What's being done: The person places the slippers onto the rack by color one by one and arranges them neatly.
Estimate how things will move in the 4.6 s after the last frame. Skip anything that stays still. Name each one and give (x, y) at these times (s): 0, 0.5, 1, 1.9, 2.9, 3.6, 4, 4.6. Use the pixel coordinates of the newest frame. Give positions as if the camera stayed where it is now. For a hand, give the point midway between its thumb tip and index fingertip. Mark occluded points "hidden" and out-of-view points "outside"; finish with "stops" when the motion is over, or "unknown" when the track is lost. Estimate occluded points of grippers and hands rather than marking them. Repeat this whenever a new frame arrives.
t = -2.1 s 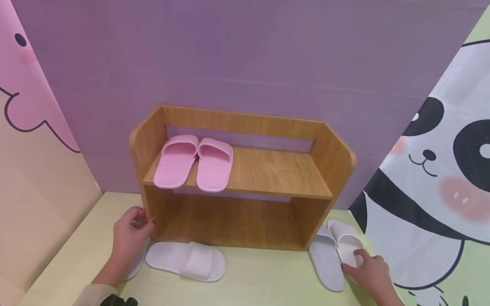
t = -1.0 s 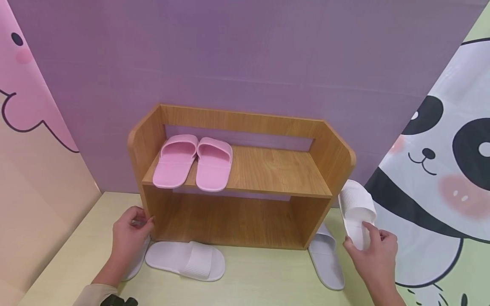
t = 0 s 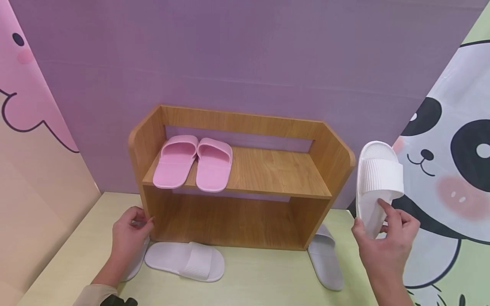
white slipper: (378, 187) (364, 177) (322, 169) (291, 164) (288, 167) (288, 168) stops
right hand: (372, 210) (361, 202) (327, 192) (302, 180) (295, 179) (293, 178) (299, 185) (332, 210)

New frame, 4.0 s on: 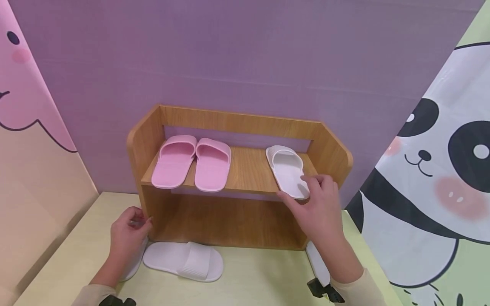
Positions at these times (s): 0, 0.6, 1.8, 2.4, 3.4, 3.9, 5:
left hand: (163, 216) (163, 215) (163, 215) (163, 215) (174, 243) (181, 253) (181, 259)
right hand: (298, 186) (330, 210) (324, 214) stops

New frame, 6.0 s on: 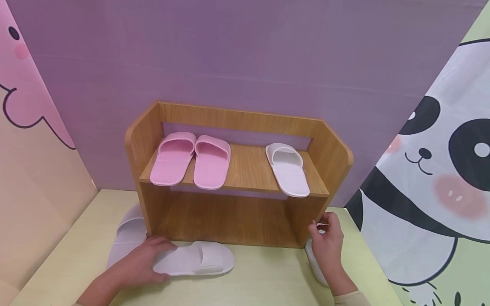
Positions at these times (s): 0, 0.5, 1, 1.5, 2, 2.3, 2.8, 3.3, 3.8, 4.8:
white slipper: (194, 259) (198, 253) (210, 244) (224, 237) (238, 228) (237, 215) (235, 184) (242, 166) (244, 160) (247, 163)
left hand: (187, 258) (193, 251) (203, 245) (214, 241) (223, 235) (221, 223) (227, 196) (238, 176) (244, 168) (250, 175)

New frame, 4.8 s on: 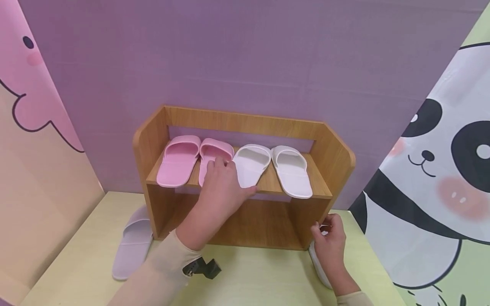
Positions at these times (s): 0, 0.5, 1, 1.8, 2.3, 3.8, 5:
white slipper: (250, 165) (255, 168) (259, 168) stops
left hand: (254, 177) (263, 185) (269, 189) (269, 187) (270, 188) (178, 229) (152, 247)

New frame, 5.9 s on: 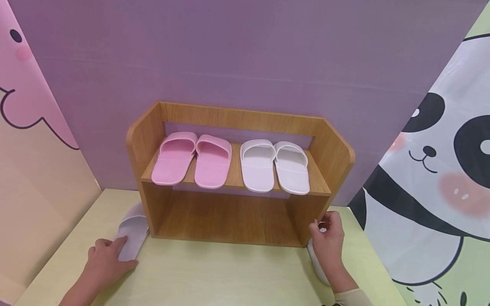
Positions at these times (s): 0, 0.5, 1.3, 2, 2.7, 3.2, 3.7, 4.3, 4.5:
pale lavender slipper: (132, 236) (131, 233) (124, 215) (121, 195) (116, 186) (109, 178) (103, 173) (98, 171) (95, 172)
left hand: (145, 244) (145, 240) (138, 227) (136, 211) (133, 206) (129, 202) (122, 200) (119, 200) (117, 203)

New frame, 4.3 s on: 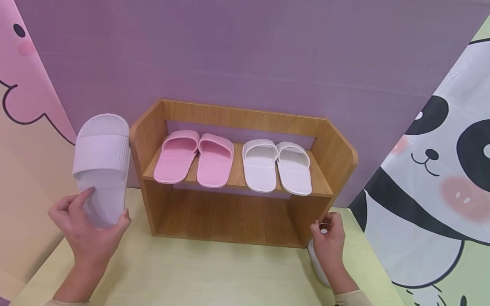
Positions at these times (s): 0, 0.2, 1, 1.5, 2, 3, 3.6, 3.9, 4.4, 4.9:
pale lavender slipper: (102, 169) (99, 170) (144, 175) (176, 183) (201, 198) (232, 228) (234, 237) (231, 231) (222, 219) (216, 214)
left hand: (121, 198) (119, 201) (154, 205) (178, 212) (195, 221) (217, 246) (221, 251) (223, 245) (222, 232) (220, 224)

